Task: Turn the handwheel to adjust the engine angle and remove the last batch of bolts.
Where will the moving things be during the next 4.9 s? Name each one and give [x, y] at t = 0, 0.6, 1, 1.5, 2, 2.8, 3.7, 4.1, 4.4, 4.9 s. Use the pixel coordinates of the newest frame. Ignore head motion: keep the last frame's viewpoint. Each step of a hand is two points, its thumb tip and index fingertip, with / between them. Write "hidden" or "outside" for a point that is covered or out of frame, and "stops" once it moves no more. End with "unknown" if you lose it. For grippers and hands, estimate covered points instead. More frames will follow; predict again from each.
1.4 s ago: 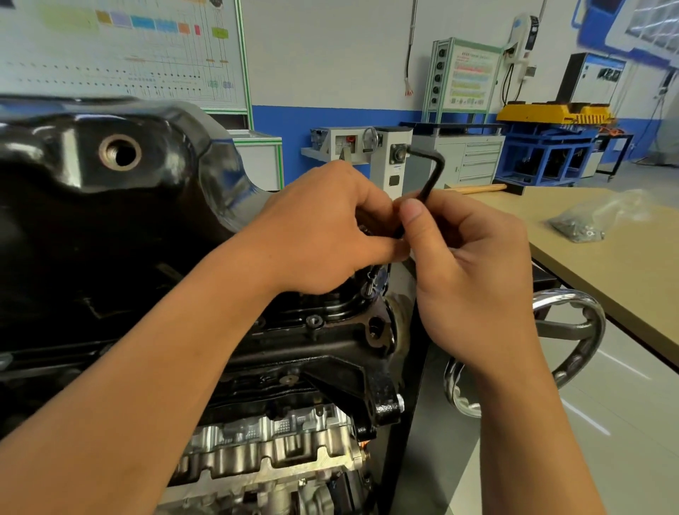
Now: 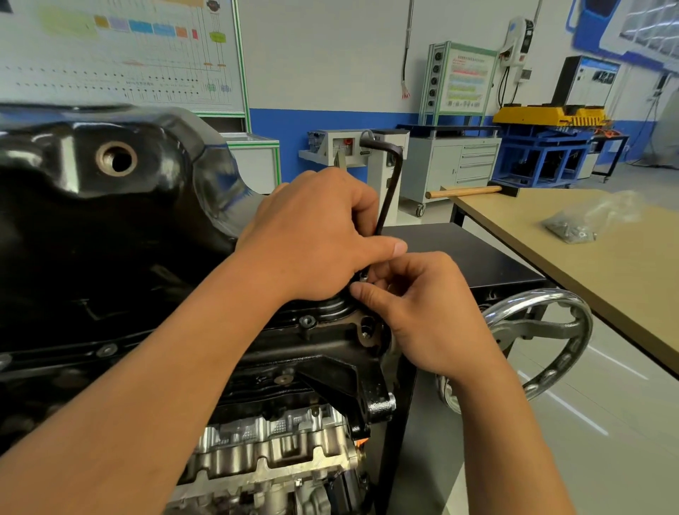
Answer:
black L-shaped hex key: [386, 205] [385, 207] [392, 209] [414, 204] [401, 217] [414, 131] outside outside outside hidden
small steel bolt: [363, 279] [360, 291] [360, 287] [361, 282] [362, 277] [479, 310] outside outside outside hidden
left hand: [411, 238]/[364, 245] [411, 236]/[364, 244] [391, 252]/[362, 249] [403, 244]/[406, 251] [408, 249]/[385, 249] [451, 161]/[437, 195] outside outside outside unknown
right hand: [351, 286]/[366, 300] [390, 257]/[374, 259] [367, 215]/[392, 207] [394, 218]/[374, 225] [349, 287]/[367, 299] [452, 314]/[442, 336] outside outside outside [145, 255]/[250, 133]

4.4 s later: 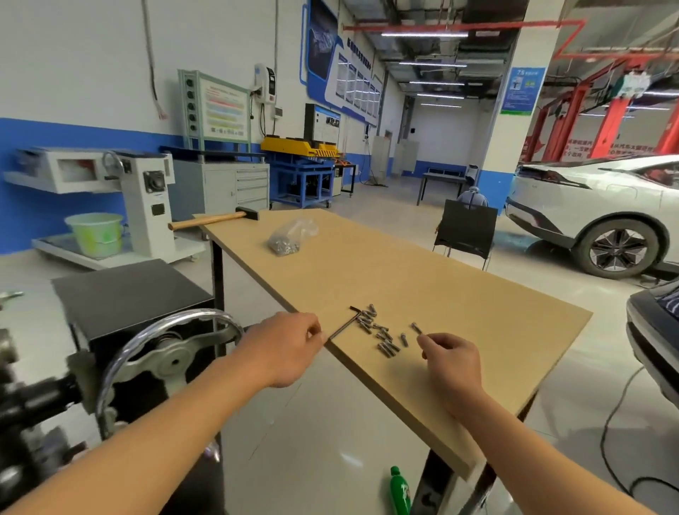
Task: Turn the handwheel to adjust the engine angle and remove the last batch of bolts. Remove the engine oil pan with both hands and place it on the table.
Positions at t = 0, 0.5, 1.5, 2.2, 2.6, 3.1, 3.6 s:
black engine oil pan: outside outside hidden [292, 217] [393, 281] [389, 299] [387, 307]

